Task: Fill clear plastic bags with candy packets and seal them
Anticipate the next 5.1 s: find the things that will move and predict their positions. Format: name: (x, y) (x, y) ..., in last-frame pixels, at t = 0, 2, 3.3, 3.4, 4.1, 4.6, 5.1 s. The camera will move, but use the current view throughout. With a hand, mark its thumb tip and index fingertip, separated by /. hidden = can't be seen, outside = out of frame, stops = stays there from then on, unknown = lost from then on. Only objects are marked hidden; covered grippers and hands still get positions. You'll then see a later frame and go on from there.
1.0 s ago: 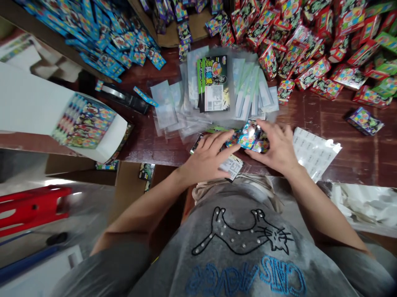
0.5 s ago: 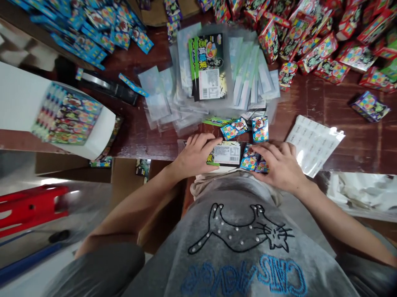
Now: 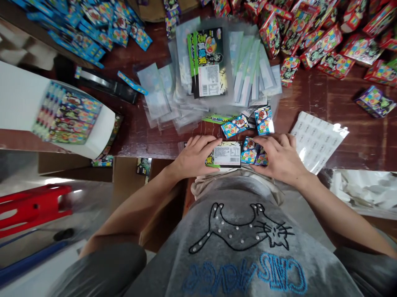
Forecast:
clear bag with black and green card: (214, 154) (229, 143) (222, 150) (224, 145) (222, 153) (227, 154) (261, 146)
red candy packet: hidden (306, 48) (271, 150) (273, 147) (251, 154) hidden hidden
green candy packet: hidden outside (288, 154) (290, 151) (261, 154) (259, 155) (274, 124)
left hand: (217, 167)/(220, 140) (296, 73)/(290, 76) (255, 171)/(263, 134) (237, 166)/(237, 132) (226, 168)/(227, 140) (229, 168)/(232, 140) (258, 158)/(242, 120)
right hand: (250, 164)/(253, 141) outside (273, 163)/(284, 126) (271, 160)/(283, 126) (249, 166)/(250, 131) (263, 166)/(258, 146) (276, 149)/(283, 121)

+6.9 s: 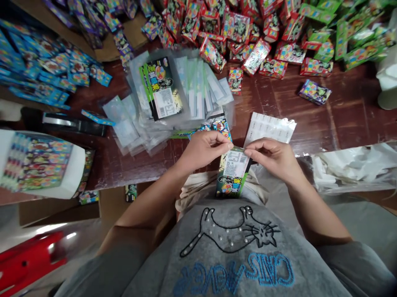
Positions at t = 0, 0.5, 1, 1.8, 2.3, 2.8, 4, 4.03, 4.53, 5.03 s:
clear bag with black and green card: (233, 172) (240, 171) (248, 171) (248, 173) (229, 161) (218, 171) (218, 179) stops
left hand: (233, 145)/(229, 148) (243, 153)/(245, 148) (259, 146)/(259, 148) (256, 150)/(257, 150) (221, 142)/(212, 136) (204, 171)/(195, 155) (205, 160)/(205, 160) (205, 159)/(205, 160) (208, 169)/(207, 164) (204, 169)/(203, 164)
right hand: (244, 153)/(246, 152) (261, 159)/(258, 155) (286, 119)/(281, 119) (263, 152)/(265, 129) (249, 154)/(261, 118) (221, 153)/(238, 119) (219, 160)/(230, 119) (219, 159)/(230, 118) (227, 160)/(224, 140) (211, 164)/(212, 157)

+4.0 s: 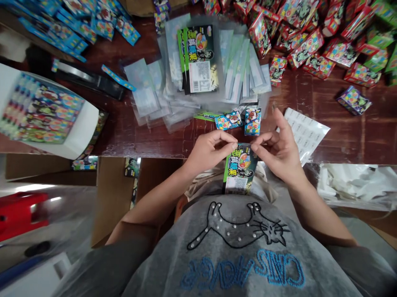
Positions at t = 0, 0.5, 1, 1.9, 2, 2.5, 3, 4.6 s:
clear bag with black and green card: (240, 168) (243, 170) (242, 169) (129, 140) stops
clear bag with black and green card: (202, 59) (202, 59) (202, 59) (185, 108) (206, 120) (217, 157) (217, 167) (178, 134)
left hand: (237, 144)/(234, 146) (239, 155)/(237, 150) (235, 154)/(234, 149) (145, 79)/(172, 92) (202, 106)/(205, 101) (226, 148)/(226, 149) (226, 158)/(225, 159) (252, 138)/(263, 98)
right hand: (255, 147)/(276, 106) (267, 148)/(268, 128) (245, 150)/(247, 143) (202, 144)/(182, 139) (205, 170)/(191, 143) (230, 142)/(227, 130) (229, 150)/(234, 145) unknown

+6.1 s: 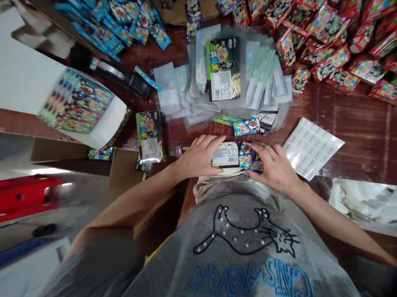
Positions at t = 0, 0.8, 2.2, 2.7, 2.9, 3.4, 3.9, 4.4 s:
clear bag with black and green card: (212, 154) (220, 154) (238, 150) stops
red candy packet: (343, 81) (343, 81) (349, 72) (299, 133) (282, 153) (279, 156) (285, 137) (280, 139)
green candy packet: hidden hidden hidden hidden (328, 138) (303, 154) hidden hidden
left hand: (221, 169)/(225, 137) (227, 169)/(233, 143) (319, 73)/(331, 73) unknown
right hand: (248, 167)/(250, 142) (254, 173)/(253, 144) outside outside (355, 141)/(345, 125) (294, 177)/(317, 131) (300, 151)/(299, 137) (298, 146)/(294, 137)

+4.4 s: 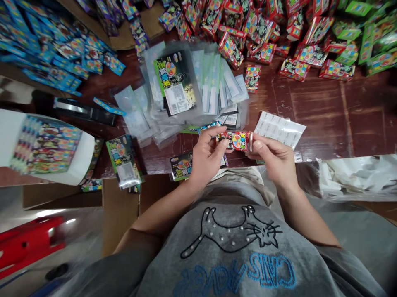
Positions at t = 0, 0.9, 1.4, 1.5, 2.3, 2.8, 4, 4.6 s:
clear bag with black and green card: (194, 165) (194, 165) (194, 165) (194, 165) (191, 164) (183, 169) (200, 156) (205, 155)
red candy packet: (236, 141) (244, 151) (243, 153) (243, 152) (230, 152) (217, 163) (223, 148) (227, 151)
green candy packet: hidden (265, 151) (256, 152) (257, 152) (251, 153) (238, 160) (237, 144) (242, 151)
left hand: (229, 140)/(224, 130) (243, 148)/(247, 131) (244, 162)/(246, 135) (245, 164)/(246, 134) (208, 177)/(202, 148) (199, 178)/(194, 151) (209, 169)/(206, 144) (213, 173)/(208, 145)
right hand: (251, 145)/(250, 136) (262, 165)/(273, 128) (255, 165)/(253, 135) (253, 166)/(253, 134) (241, 163)/(238, 140) (230, 170)/(224, 149) (240, 162)/(232, 132) (244, 162)/(235, 147)

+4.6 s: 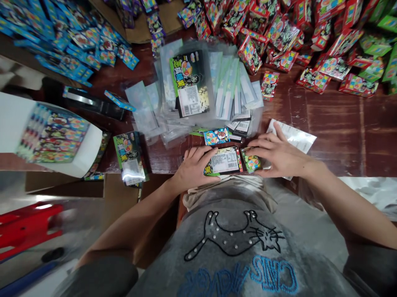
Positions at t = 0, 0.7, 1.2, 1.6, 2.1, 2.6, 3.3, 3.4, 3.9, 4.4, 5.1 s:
clear bag with black and green card: (215, 162) (219, 161) (241, 156) (254, 165) (248, 178) (256, 186) (275, 181) (276, 176) (273, 172) (270, 175) (265, 193)
white sticker sheet: (290, 142) (290, 142) (290, 142) (290, 142) (290, 142) (290, 142) (290, 142) (290, 142) (283, 148) (290, 146) (290, 146)
green candy packet: (251, 160) (247, 152) (261, 136) (271, 131) hidden hidden hidden hidden hidden hidden hidden
left hand: (218, 178)/(217, 150) (224, 172)/(218, 147) (243, 167)/(234, 137) (246, 158)/(242, 137) (242, 172)/(238, 139) (245, 153)/(244, 147) (266, 153)/(261, 151) (266, 146)/(262, 147) (272, 149)/(268, 149) (271, 149)/(271, 149) (270, 167)/(262, 156)
right hand: (253, 171)/(244, 155) (249, 166)/(240, 147) (258, 140)/(254, 125) (264, 138)/(275, 124) (262, 162)/(272, 147) (268, 165)/(269, 152) (285, 156)/(280, 160) (287, 156)/(282, 159) (294, 129)/(291, 123) (307, 141)/(303, 134) (274, 161)/(273, 143)

